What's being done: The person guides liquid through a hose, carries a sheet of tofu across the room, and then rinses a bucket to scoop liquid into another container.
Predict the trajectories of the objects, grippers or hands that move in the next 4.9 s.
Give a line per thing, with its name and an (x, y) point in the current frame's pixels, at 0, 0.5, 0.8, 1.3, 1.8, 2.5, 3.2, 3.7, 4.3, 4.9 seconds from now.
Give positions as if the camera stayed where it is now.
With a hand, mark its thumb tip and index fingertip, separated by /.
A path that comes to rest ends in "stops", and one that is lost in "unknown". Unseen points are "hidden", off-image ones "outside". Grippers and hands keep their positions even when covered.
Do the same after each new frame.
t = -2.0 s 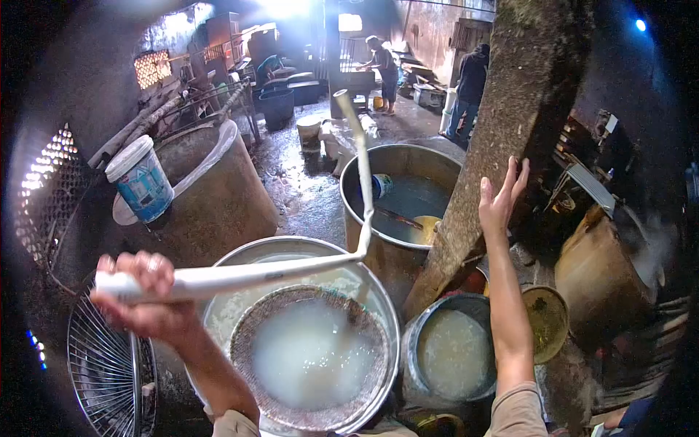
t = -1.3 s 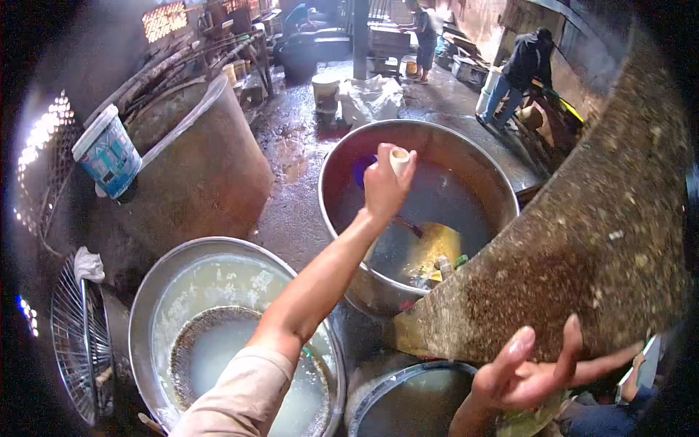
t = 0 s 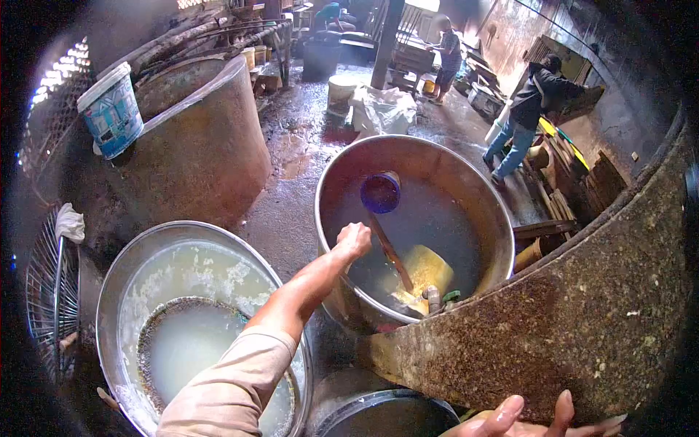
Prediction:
bent white siphon pipe: hidden (354, 245) (366, 300) outside hidden hidden outside outside outside outside
left hand: (362, 241)/(365, 235) (371, 173)/(367, 172) (421, 40)/(404, 46) unknown
right hand: (517, 384)/(507, 392) (528, 414)/(568, 401) (535, 435)/(569, 411) (324, 376)/(307, 363) outside/(164, 433) outside (208, 414)/(221, 407) outside outside outside

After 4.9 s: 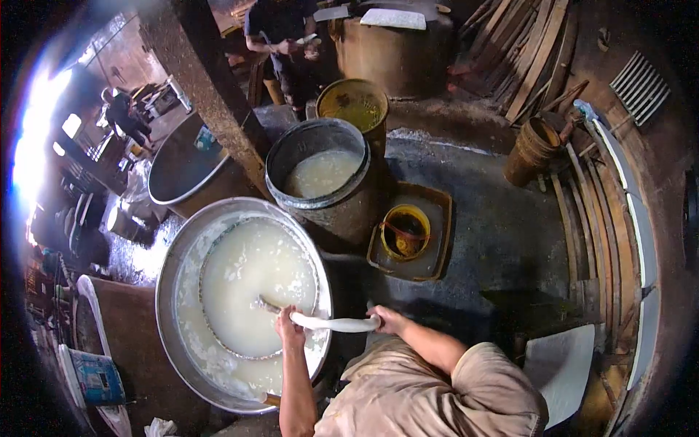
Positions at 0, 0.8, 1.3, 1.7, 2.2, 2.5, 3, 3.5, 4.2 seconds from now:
bent white siphon pipe: (360, 324) (378, 319) (363, 332) (379, 327) (377, 309) stops
left hand: (289, 307)/(289, 308) (295, 308)/(296, 309) (273, 313)/(277, 313) (300, 312)/(302, 310) (307, 308)/(296, 303) (314, 309)/(318, 309) (312, 304)/(316, 303) (318, 298)/(318, 297) (313, 306)/(308, 306)
right hand: (372, 311)/(370, 312) (377, 310)/(375, 313) (364, 315)/(372, 319) (381, 304)/(384, 307) (370, 303)/(373, 303) (373, 299)/(377, 302) (371, 299)/(375, 301) (377, 300)/(379, 301) (420, 272)/(419, 272)

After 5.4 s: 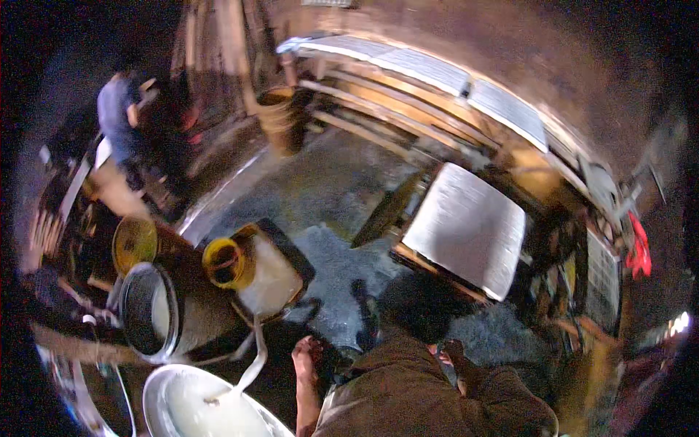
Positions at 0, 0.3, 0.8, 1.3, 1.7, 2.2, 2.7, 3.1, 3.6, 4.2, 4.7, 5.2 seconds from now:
white tofu sheet on a board: (465, 231) (465, 231) (465, 231) (474, 221) (475, 219) (472, 223) (465, 207) (381, 161) (250, 145) (207, 135) (208, 130) (183, 139)
left hand: (306, 338)/(312, 338) (331, 316)/(335, 316) (400, 239)/(397, 234) (443, 193)/(429, 188) (442, 200)/(429, 186) (448, 198)/(434, 195) (431, 194)/(419, 199) (347, 163)/(338, 171) (220, 164)/(217, 174) (190, 151)/(193, 160) (195, 141)/(197, 150) (172, 153)/(172, 166)
right hand: (441, 339)/(439, 343) (460, 354)/(452, 359) (524, 305)/(520, 301) (511, 261)/(511, 267) (512, 248)/(512, 250) (510, 252)/(512, 257) (521, 220)/(522, 225) (443, 157)/(449, 162) (296, 110)/(299, 114) (213, 111)/(215, 114) (209, 115)/(210, 120) (178, 127)/(181, 132)

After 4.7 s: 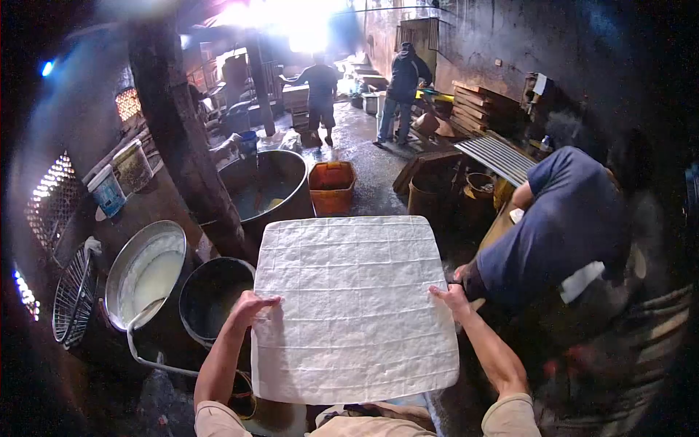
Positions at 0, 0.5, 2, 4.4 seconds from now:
white tofu sheet on a board: (353, 306) (348, 254) (289, 255) (287, 259)
left hand: (279, 298)/(276, 302) (270, 261)/(265, 264) (247, 248)/(248, 252) (254, 246)/(255, 245)
right hand: (431, 288)/(432, 289) (405, 231)/(406, 238) (372, 234)/(377, 238) (354, 247)/(365, 260)

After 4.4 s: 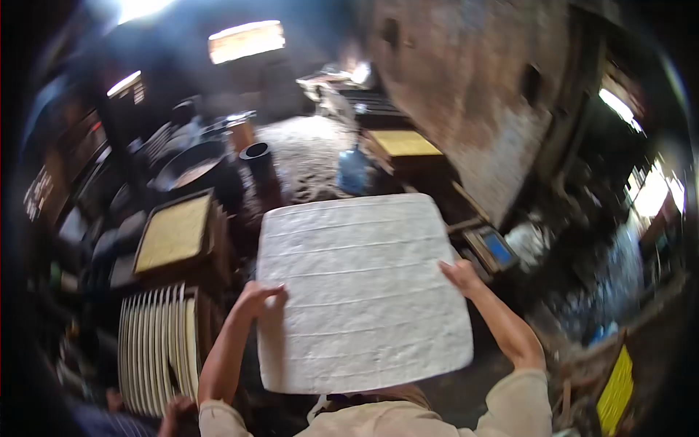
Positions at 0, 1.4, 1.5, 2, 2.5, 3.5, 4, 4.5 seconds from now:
white tofu sheet on a board: (360, 292) (423, 222) (432, 227) (450, 255) (450, 257) (450, 257) (470, 277) (470, 277)
left hand: (284, 289)/(280, 289) (371, 232)/(365, 232) (388, 234)/(380, 236) (418, 255)/(408, 259) (419, 255)/(409, 259) (404, 285)/(397, 285) (395, 284)/(394, 286) (491, 367)/(489, 372)
right hand: (439, 263)/(449, 275) (457, 230)/(457, 236) (466, 235)/(465, 241) (484, 263)/(483, 267) (481, 268)/(480, 273) (487, 286)/(491, 288) (459, 334)/(458, 341) outside

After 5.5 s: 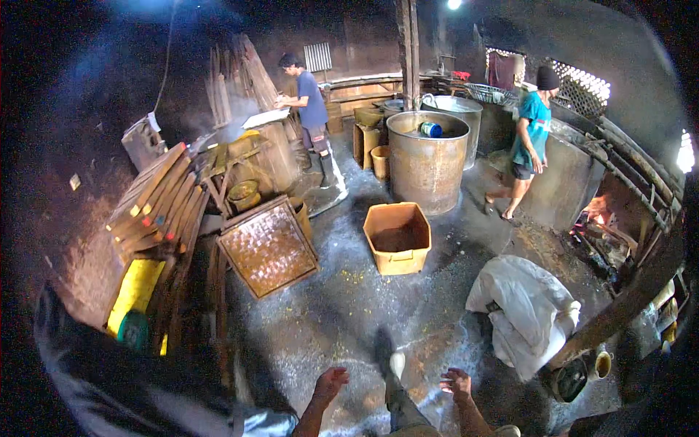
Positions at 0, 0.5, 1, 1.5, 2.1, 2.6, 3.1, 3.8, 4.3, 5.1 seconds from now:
left hand: (346, 374)/(346, 372) (317, 262)/(317, 261) (311, 174)/(312, 175) (330, 146)/(330, 147) (357, 114)/(358, 116) (381, 105)/(382, 107) (402, 111)/(403, 113) (420, 137)/(420, 140) (427, 129)/(431, 130) (420, 115)/(420, 116)
right hand: (450, 372)/(448, 369) (389, 206)/(387, 210) (374, 159)/(376, 162) (388, 127)/(390, 128) (397, 111)/(399, 113) (404, 110)/(406, 112) (426, 129)/(428, 130) (427, 118)/(422, 116) (438, 139)/(439, 140) (424, 98)/(423, 98)

